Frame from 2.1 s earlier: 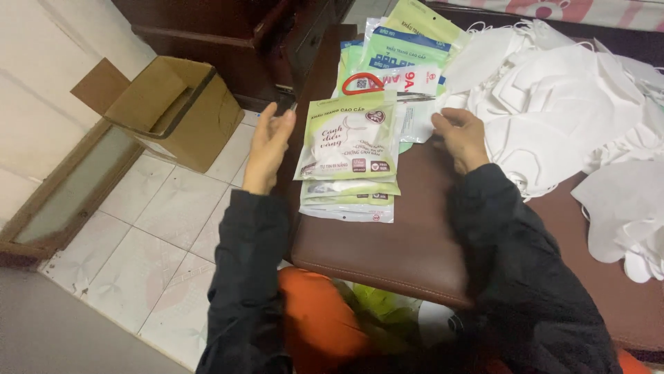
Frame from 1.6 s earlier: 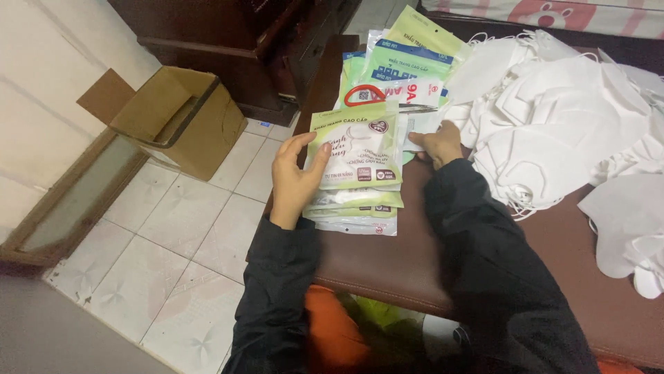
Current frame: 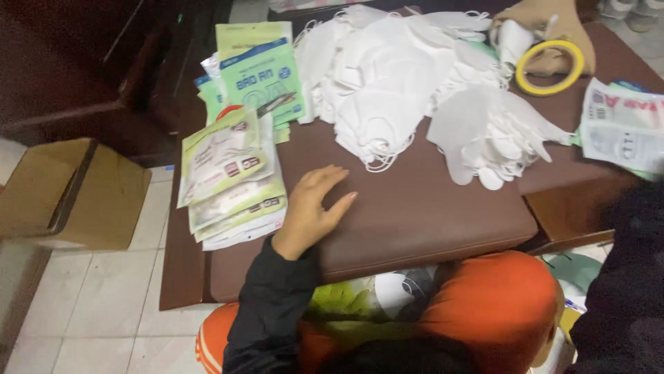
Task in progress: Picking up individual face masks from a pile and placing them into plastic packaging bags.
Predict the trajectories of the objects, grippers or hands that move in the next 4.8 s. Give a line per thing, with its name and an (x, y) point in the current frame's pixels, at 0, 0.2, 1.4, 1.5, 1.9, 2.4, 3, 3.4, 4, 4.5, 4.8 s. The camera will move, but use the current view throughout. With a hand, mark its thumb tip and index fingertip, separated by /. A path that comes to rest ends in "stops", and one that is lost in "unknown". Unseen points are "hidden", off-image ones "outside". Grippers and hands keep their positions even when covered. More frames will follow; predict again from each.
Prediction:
stack of white face masks: hidden hidden (351, 140) (347, 139) (342, 139) (350, 134) (333, 136) (348, 143) (347, 140) (363, 134) (350, 138)
left hand: (352, 196)/(346, 173) (345, 135)/(347, 131) (332, 138)/(339, 128) (327, 140)/(334, 130) (317, 138)/(318, 128) (330, 139)/(307, 120) (317, 135)/(314, 126) (329, 123)/(337, 125) (331, 139)/(324, 116) (328, 129)/(333, 124) (328, 137)/(316, 115)

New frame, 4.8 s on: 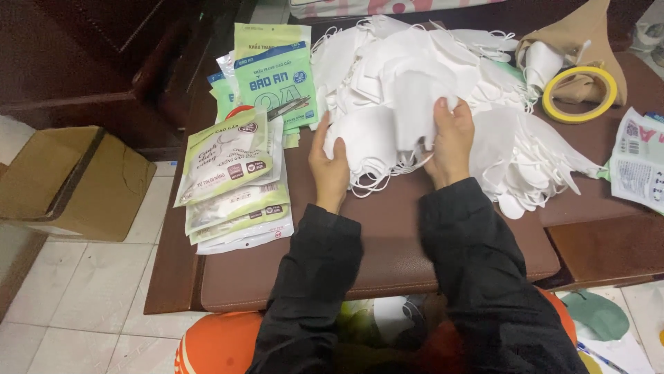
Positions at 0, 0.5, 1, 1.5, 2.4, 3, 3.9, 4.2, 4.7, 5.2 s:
stack of white face masks: (362, 141) (357, 136) (342, 136) (357, 140) (358, 152) (367, 139) (365, 145) (362, 142) (329, 140) (330, 140)
left hand: (340, 139)/(329, 116) (334, 139)/(313, 116) (320, 140)/(322, 128) (329, 139)/(320, 126) (341, 132)/(341, 128) (337, 144)/(339, 136) (344, 134)/(333, 135) (339, 121)/(335, 132) (324, 131)/(309, 133) (323, 136)/(310, 135)
right hand: (442, 97)/(442, 96) (411, 111)/(427, 98) (444, 98)/(448, 96) (400, 123)/(414, 108) (426, 103)/(430, 98) (405, 117)/(412, 112) (419, 109)/(424, 107) (401, 116)/(407, 111) (386, 142)/(404, 113) (430, 101)/(433, 112)

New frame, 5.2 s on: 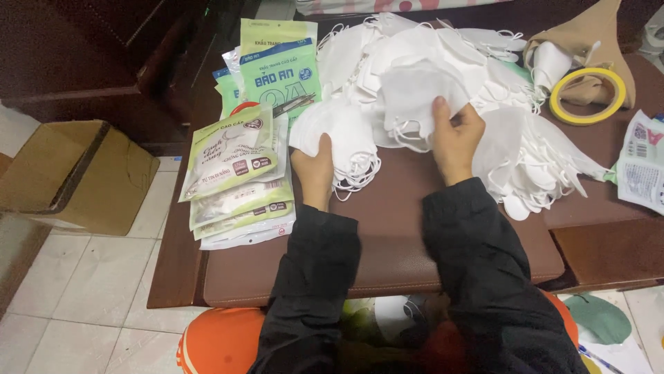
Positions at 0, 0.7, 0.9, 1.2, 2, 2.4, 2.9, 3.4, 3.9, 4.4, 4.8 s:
stack of white face masks: (336, 137) (362, 150) (357, 147) (364, 144) (349, 139) (350, 140) (348, 138) (360, 144) (355, 145) (364, 148) (363, 148)
white face mask: (420, 96) (384, 116) hidden hidden hidden hidden hidden hidden hidden hidden hidden
white face mask: hidden hidden hidden hidden (426, 92) (422, 102) (381, 141) hidden hidden hidden hidden
left hand: (329, 133)/(316, 133) (350, 127)/(345, 135) (346, 126)/(341, 135) (349, 124)/(342, 128) (337, 127)/(323, 127) (339, 129)/(325, 128) (351, 130)/(330, 123) (354, 138)/(324, 122) (341, 136)/(289, 114) (343, 138)/(350, 128) (345, 142)/(330, 117)
right hand: (438, 100)/(440, 111) (418, 107)/(414, 109) (435, 97)/(428, 99) (390, 120)/(392, 121) (411, 135)/(412, 131) (410, 124)/(414, 120) (405, 123)/(403, 119) (412, 122)/(418, 108) (416, 131)/(422, 122) (388, 133)/(402, 110) (399, 114)/(409, 94)

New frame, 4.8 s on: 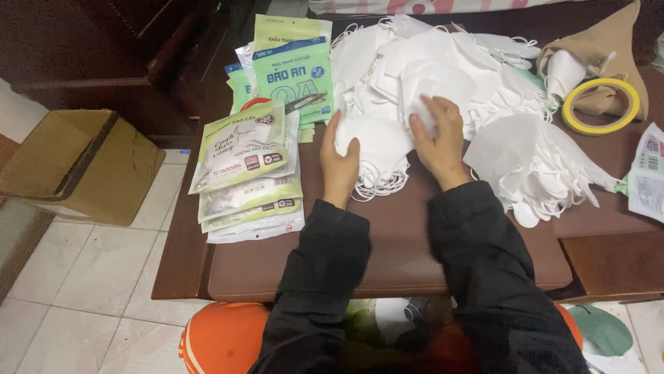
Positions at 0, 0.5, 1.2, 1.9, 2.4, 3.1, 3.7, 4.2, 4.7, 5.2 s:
stack of white face masks: (373, 148) (368, 148) (368, 145) (367, 142) (358, 129) (364, 145) (353, 138) (349, 140) (373, 152) (372, 151)
left hand: (356, 141)/(342, 115) (347, 143)/(355, 131) (343, 134)/(343, 130) (333, 130)/(334, 125) (316, 125)/(323, 121) (344, 134)/(348, 120) (322, 124)/(325, 126) (324, 129)/(322, 129) (359, 130)/(355, 133) (354, 131)/(351, 131)
right hand: (411, 114)/(423, 95) (408, 122)/(425, 96) (393, 152)/(392, 131) (424, 134)/(416, 121) (388, 166)/(395, 142) (424, 118)/(434, 102) (402, 149)/(426, 124) (447, 114)/(469, 95) (405, 128)/(429, 98) (431, 131)/(433, 124)

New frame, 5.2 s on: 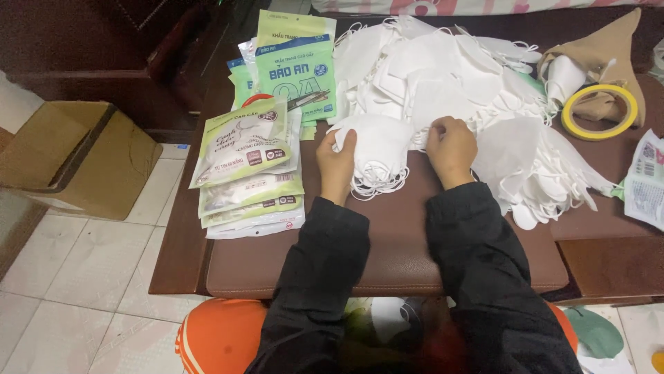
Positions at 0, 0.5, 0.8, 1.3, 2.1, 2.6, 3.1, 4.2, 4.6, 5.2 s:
stack of white face masks: (373, 151) (378, 150) (371, 150) (373, 149) (361, 142) (368, 149) (367, 149) (365, 147) (355, 132) (360, 128)
white face mask: hidden hidden hidden hidden hidden (431, 97) (406, 106) (370, 127) hidden hidden
left hand: (356, 130)/(353, 130) (362, 132)/(356, 129) (350, 127)/(352, 125) (354, 141)/(337, 113) (355, 127)/(350, 126) (354, 141)/(358, 124) (356, 131)/(356, 127) (350, 127)/(352, 119) (322, 130)/(310, 117) (328, 129)/(325, 117)
right hand: (432, 132)/(434, 125) (446, 119)/(445, 108) (399, 140)/(394, 130) (423, 135)/(414, 123) (378, 167)/(363, 157) (398, 136)/(404, 113) (421, 128)/(415, 113) (380, 150)/(372, 127) (407, 133)/(413, 114) (374, 152)/(411, 100)

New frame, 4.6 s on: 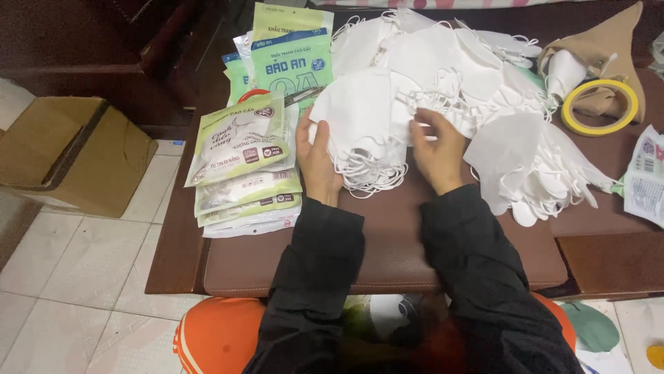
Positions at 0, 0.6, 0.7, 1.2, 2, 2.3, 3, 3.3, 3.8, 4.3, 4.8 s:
stack of white face masks: (358, 127) (363, 123) (359, 123) (359, 130) (375, 143) (375, 144) (372, 140) (360, 142) (357, 140) (364, 149) (362, 147)
white face mask: hidden hidden hidden hidden hidden hidden hidden (424, 128) (441, 103) (370, 146) hidden
left hand: (323, 124)/(311, 111) (329, 124)/(326, 111) (328, 123)/(325, 113) (339, 127)/(336, 117) (356, 123)/(358, 124) (350, 123)/(357, 124) (358, 125)/(354, 126) (350, 132)/(345, 129) (343, 130)/(335, 120) (355, 140)/(323, 107) (349, 141)/(358, 129)
right hand: (411, 127)/(418, 108) (376, 147)/(416, 93) (402, 132)/(443, 87) (444, 114)/(464, 91) (403, 124)/(403, 121) (407, 125)/(405, 124) (397, 129)/(403, 127) (430, 127)/(440, 112) (461, 109)/(467, 109) (415, 121)/(420, 113) (445, 117)/(450, 117)

